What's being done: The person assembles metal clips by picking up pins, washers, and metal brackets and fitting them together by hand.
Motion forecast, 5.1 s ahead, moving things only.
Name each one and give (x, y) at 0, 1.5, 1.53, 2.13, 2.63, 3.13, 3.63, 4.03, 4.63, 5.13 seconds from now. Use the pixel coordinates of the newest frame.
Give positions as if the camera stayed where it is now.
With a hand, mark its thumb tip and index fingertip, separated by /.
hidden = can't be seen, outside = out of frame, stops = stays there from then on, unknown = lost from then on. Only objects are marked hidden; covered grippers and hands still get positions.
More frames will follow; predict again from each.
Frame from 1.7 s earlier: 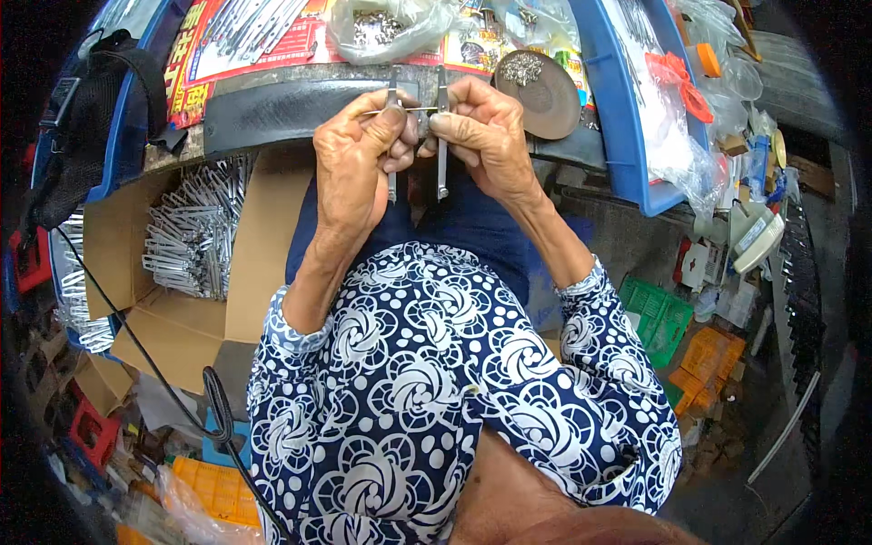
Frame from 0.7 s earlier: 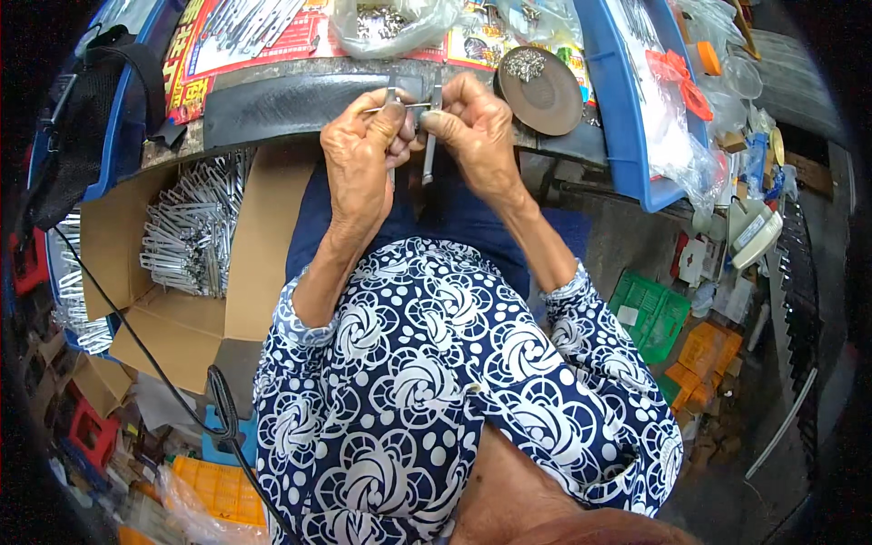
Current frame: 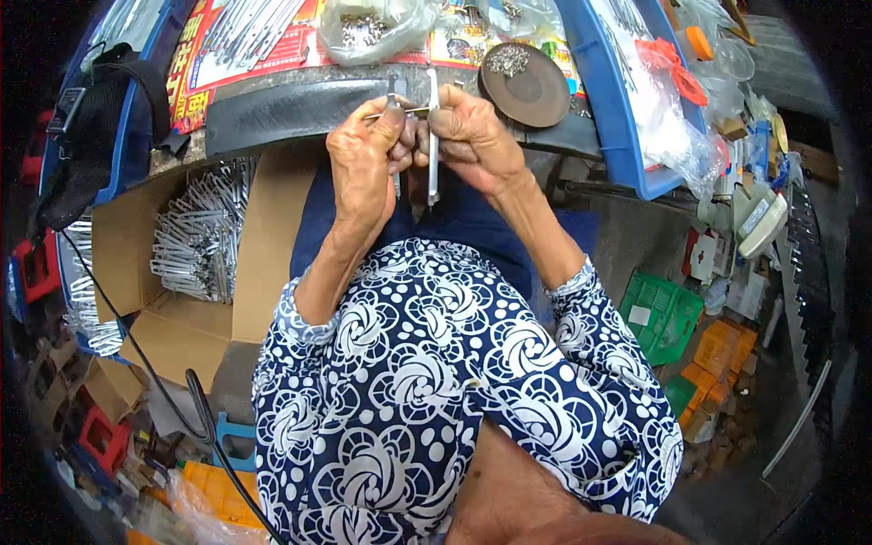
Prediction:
metal clip assembly of two bracket arms on a cross pin: (414, 125) (423, 131) (423, 131) (418, 142) (419, 138) (432, 127) (446, 128) (437, 129) (446, 138) (437, 78)
left hand: (399, 110)/(409, 108) (401, 111)/(417, 116) (400, 112)/(416, 116) (398, 123)/(410, 131) (396, 126)/(405, 131) (415, 111)/(427, 109) (428, 114)/(431, 112) (404, 112)/(415, 106) (423, 98)/(443, 93) (414, 71)/(416, 48)
right hand: (433, 116)/(424, 112) (428, 129)/(420, 129) (428, 127)/(421, 124) (428, 134)/(436, 151) (418, 132)/(424, 146) (443, 118)/(439, 137) (460, 121)/(446, 129) (456, 124)/(435, 135) (472, 128)/(432, 144) (445, 82)/(426, 82)

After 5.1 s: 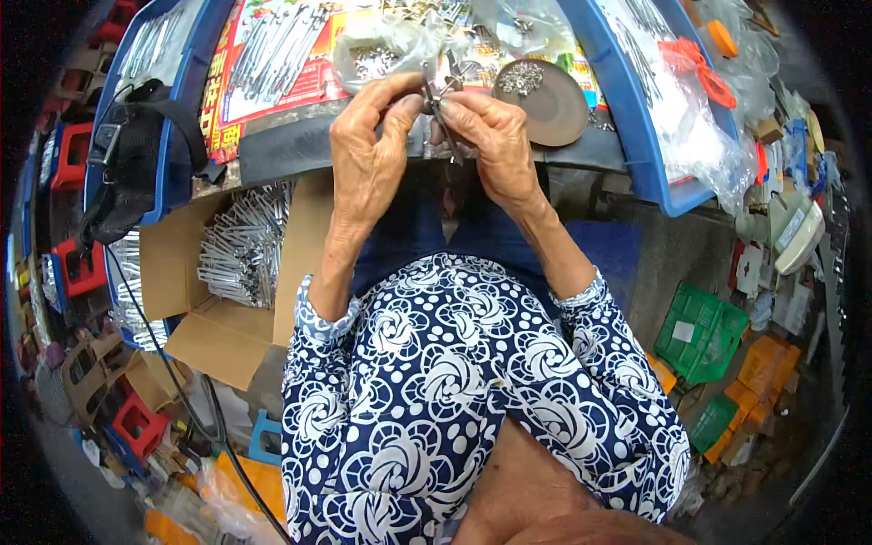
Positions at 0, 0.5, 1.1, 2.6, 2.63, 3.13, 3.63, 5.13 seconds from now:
metal clip assembly of two bracket arms on a cross pin: (439, 106) (379, 120) (381, 133) (433, 70) (433, 69) (433, 70) (422, 80) (414, 127)
left hand: (414, 103)/(414, 79) (371, 133)/(365, 113) (378, 143)/(366, 135) (411, 59)/(437, 41) (409, 57)/(438, 40) (405, 55)/(413, 43) (398, 70)/(394, 56) (390, 114)/(394, 124)
right hand: (447, 110)/(431, 110) (389, 135)/(387, 133) (392, 145)/(396, 141) (459, 72)/(440, 77) (461, 69)/(440, 73) (469, 63)/(432, 74) (443, 75)/(426, 84) (420, 116)/(415, 126)

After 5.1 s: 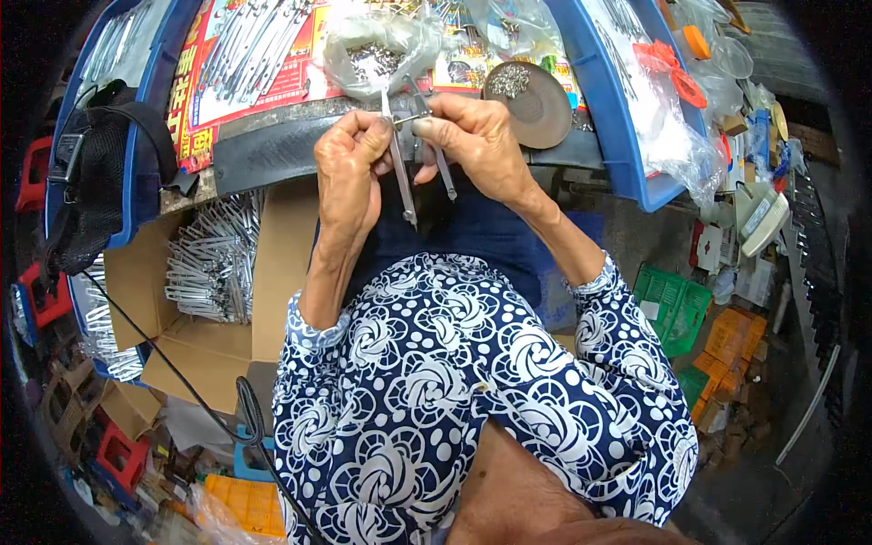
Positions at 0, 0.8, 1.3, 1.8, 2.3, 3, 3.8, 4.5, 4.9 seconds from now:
metal clip assembly of two bracket arms on a cross pin: (411, 132) (427, 121) (426, 123) (431, 126) (426, 137) (411, 143) (408, 138) (420, 159) (403, 150)
left hand: (385, 117)/(388, 127) (413, 110)/(415, 106) (412, 109)/(412, 107) (419, 112)/(413, 111) (415, 125)/(411, 126) (404, 131)/(401, 134) (396, 122)/(399, 120) (408, 141)/(403, 139) (392, 137)/(385, 134)
right hand: (421, 121)/(413, 131) (445, 110)/(425, 106) (448, 111)/(423, 101) (449, 114)/(428, 105) (443, 123)/(420, 125) (420, 133)/(405, 142) (422, 127)/(413, 137) (426, 150)/(424, 160) (410, 143)/(401, 145)

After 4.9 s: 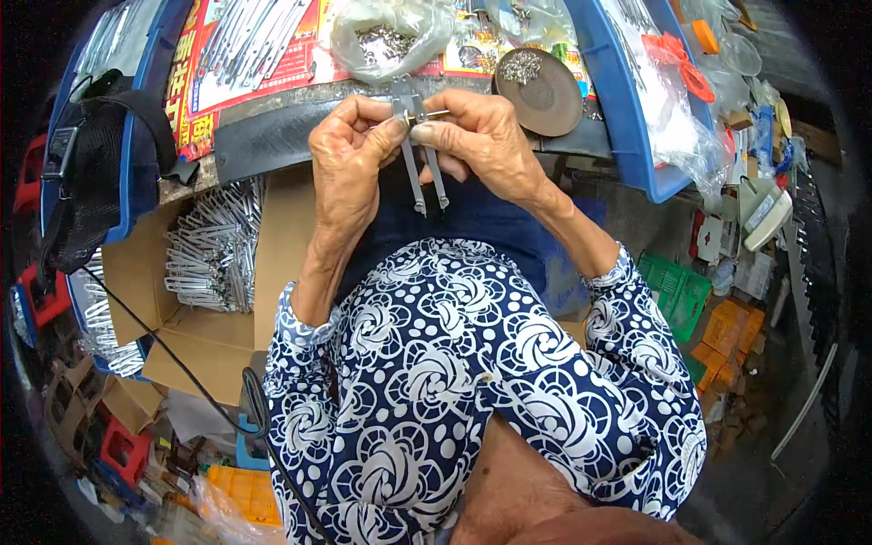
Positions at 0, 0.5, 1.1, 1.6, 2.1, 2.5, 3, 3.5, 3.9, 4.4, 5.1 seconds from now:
metal clip assembly of two bracket arms on a cross pin: (414, 135) (411, 135) (417, 138) (421, 143) (413, 143) (416, 136) (412, 147) (411, 154) (413, 153) (415, 146) (416, 141)
left hand: (403, 121)/(395, 118) (404, 121)/(396, 118) (408, 124)/(400, 121) (411, 129)/(405, 127) (403, 127)/(396, 127) (400, 123)/(396, 123) (403, 127)/(397, 132) (404, 135)/(401, 141) (405, 134)/(400, 138) (402, 128)/(395, 129) (406, 123)/(398, 126)
right hand: (422, 129)/(412, 130) (426, 120)/(422, 117) (426, 126)/(431, 124) (431, 138)/(441, 132) (423, 140)/(427, 128) (424, 132)/(423, 115) (430, 132)/(430, 117) (431, 139)/(433, 126) (428, 138)/(431, 125) (423, 136)/(421, 123) (424, 131)/(420, 118)

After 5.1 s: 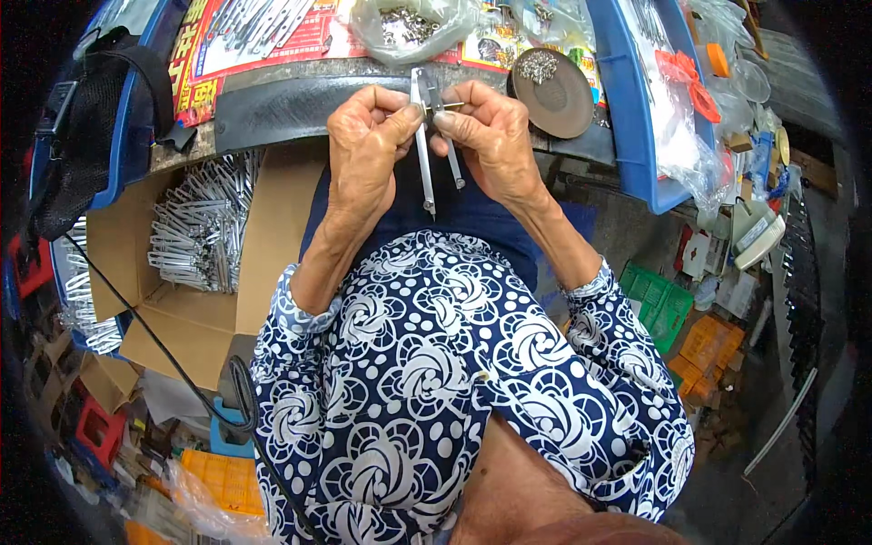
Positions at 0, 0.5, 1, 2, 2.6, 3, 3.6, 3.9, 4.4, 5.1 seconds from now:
metal clip assembly of two bracket arms on a cross pin: (429, 127) (420, 121) (420, 133) (394, 87) (371, 76) (365, 83) (353, 98) (351, 101) (348, 92) (442, 61)
left hand: (421, 108)/(412, 109) (405, 103)/(401, 103) (411, 121)/(409, 108) (363, 79)/(370, 54) (361, 91)/(355, 64) (362, 98)/(350, 80) (348, 116)/(338, 116) (347, 120)/(340, 122) (346, 106)/(338, 106) (429, 59)/(432, 54)
right hand: (439, 117)/(435, 104) (434, 115)/(435, 103) (446, 132)/(420, 155) (419, 96)/(404, 116) (394, 89)/(386, 83) (387, 99)/(379, 82) (370, 118)/(366, 103) (369, 120)/(368, 107) (369, 108)/(370, 97) (489, 46)/(456, 68)

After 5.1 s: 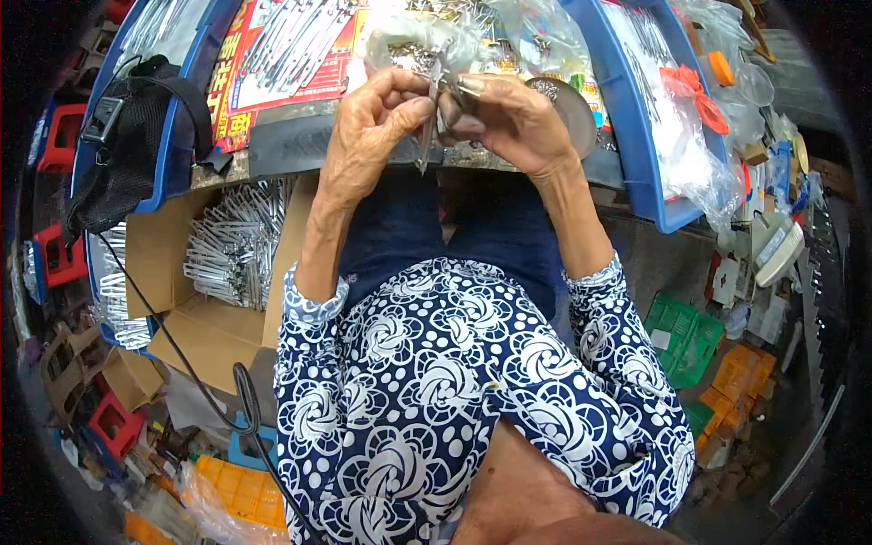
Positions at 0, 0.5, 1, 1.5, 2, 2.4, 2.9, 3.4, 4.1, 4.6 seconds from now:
metal clip assembly of two bracket arms on a cross pin: (439, 98) (435, 94) (446, 103) (451, 124) (444, 121) (439, 129) (438, 131) (440, 133) (448, 143) (424, 135)
left hand: (427, 97)/(432, 92) (424, 97)/(414, 72) (446, 102)/(428, 76) (446, 112)/(444, 100) (440, 109)/(435, 94) (428, 113)/(427, 105) (430, 116)/(429, 106) (435, 123)/(433, 106) (443, 130)/(441, 112) (422, 129)/(418, 105)
right hand: (477, 81)/(451, 104) (449, 91)/(445, 85) (461, 86)/(454, 80) (468, 106)/(458, 103) (460, 106)/(458, 97) (454, 115)/(453, 105) (449, 119)/(454, 108) (448, 121)/(447, 108) (454, 132)/(452, 124) (434, 125)/(431, 110)

